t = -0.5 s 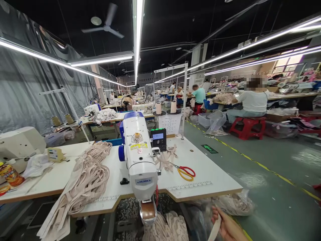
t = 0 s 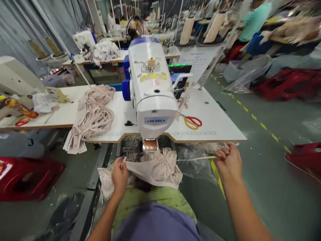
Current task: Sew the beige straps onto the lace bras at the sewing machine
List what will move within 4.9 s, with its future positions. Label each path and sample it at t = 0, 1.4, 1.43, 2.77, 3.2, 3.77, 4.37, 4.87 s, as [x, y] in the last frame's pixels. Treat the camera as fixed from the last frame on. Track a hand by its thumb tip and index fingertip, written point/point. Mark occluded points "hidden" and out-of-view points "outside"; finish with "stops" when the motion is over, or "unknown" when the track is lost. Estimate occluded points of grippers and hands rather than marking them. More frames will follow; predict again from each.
beige lace bra: [153, 171] [151, 182] [152, 182] hidden hidden [160, 174] stops
long beige strap: [197, 159] [154, 174] [155, 174] hidden hidden [159, 165] [165, 165] [162, 165]
left hand: [124, 163]/[123, 159] [153, 173]/[154, 175] [152, 173]/[153, 176] unknown
right hand: [225, 142]/[224, 146] [155, 174]/[154, 177] [155, 174]/[154, 177] unknown

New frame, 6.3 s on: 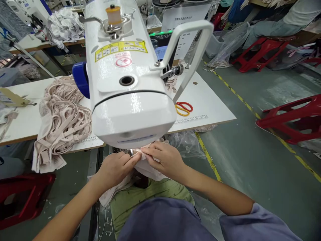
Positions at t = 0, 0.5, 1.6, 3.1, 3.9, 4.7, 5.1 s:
beige lace bra: [148, 169] [154, 167] [157, 159] [151, 199] [137, 186] [143, 190] [153, 182]
left hand: [128, 160]/[138, 155] [137, 160]/[141, 150] [137, 157]/[138, 151] [132, 177]/[137, 183] [130, 174]/[132, 177] [137, 177]/[140, 179] [136, 170]/[134, 179]
right hand: [149, 155]/[142, 150] [151, 150]/[144, 142] [147, 141]/[139, 135] [146, 190]/[146, 193] [136, 180]/[134, 177] [140, 178]/[136, 173] [164, 140]/[158, 138]

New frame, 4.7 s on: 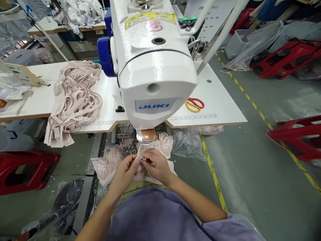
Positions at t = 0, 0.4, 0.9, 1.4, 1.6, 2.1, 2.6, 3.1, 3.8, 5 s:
beige lace bra: [144, 171] [154, 166] [153, 170] [144, 170] [141, 169] [142, 170] [143, 170] [154, 170] [163, 172] [161, 143]
red and yellow scissors: [194, 104] [194, 104] [195, 115] [158, 166] [153, 166] [154, 171] [159, 170] [188, 112] [195, 104] [195, 104]
left hand: [140, 158]/[142, 161] [139, 153]/[137, 162] [140, 154]/[143, 158] [139, 154]/[143, 158] [135, 155]/[138, 160] [137, 154]/[139, 159] [136, 152]/[138, 159] [132, 153]/[138, 150] [156, 152]/[153, 164] [147, 139]/[146, 135]
right hand: [143, 160]/[139, 155] [170, 130]/[164, 129] [195, 117]/[198, 116] [160, 172]/[156, 160] [158, 170]/[153, 160] [157, 177]/[153, 162] [162, 171]/[157, 161] [186, 117]/[187, 113] [163, 144]/[157, 147] [153, 118]/[149, 118]

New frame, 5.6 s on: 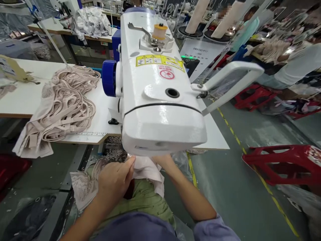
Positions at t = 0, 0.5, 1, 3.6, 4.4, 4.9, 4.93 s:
beige lace bra: [148, 171] [150, 169] [151, 171] [149, 195] [142, 212] [141, 215] [141, 215]
short beige strap: hidden hidden hidden [175, 107] [153, 175] [143, 175] [143, 174]
left hand: [132, 164]/[134, 158] [136, 164]/[137, 158] [134, 165]/[136, 159] [153, 202]/[143, 206] [141, 185]/[139, 193] [149, 189]/[142, 199] [149, 189]/[139, 201]

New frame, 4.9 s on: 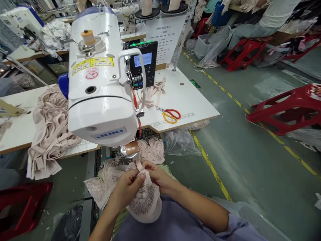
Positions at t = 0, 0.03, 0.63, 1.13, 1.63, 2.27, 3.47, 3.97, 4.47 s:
beige lace bra: [143, 195] [143, 196] [144, 195] [144, 195] [143, 189] [141, 172] hidden hidden [147, 179]
short beige strap: [139, 163] [139, 163] [141, 168] [148, 164] [144, 164] [139, 145] [143, 74] [143, 74] [145, 111]
left hand: [145, 173]/[142, 183] [145, 173]/[140, 185] [146, 176]/[139, 188] [143, 176]/[139, 190] [139, 173]/[140, 185] [132, 165]/[137, 156] unknown
right hand: [142, 172]/[144, 170] [143, 172]/[145, 170] [146, 167]/[143, 169] [148, 160]/[150, 162] [143, 174]/[141, 175] [139, 138]/[141, 140] [141, 83]/[139, 84] [142, 83]/[137, 82] [146, 110]/[147, 115]

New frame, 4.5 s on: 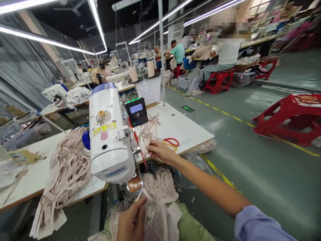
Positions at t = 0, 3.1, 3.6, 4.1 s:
beige lace bra: [155, 218] [148, 205] [149, 201] [150, 200]
left hand: [144, 205]/[147, 199] [136, 189]/[139, 183] stops

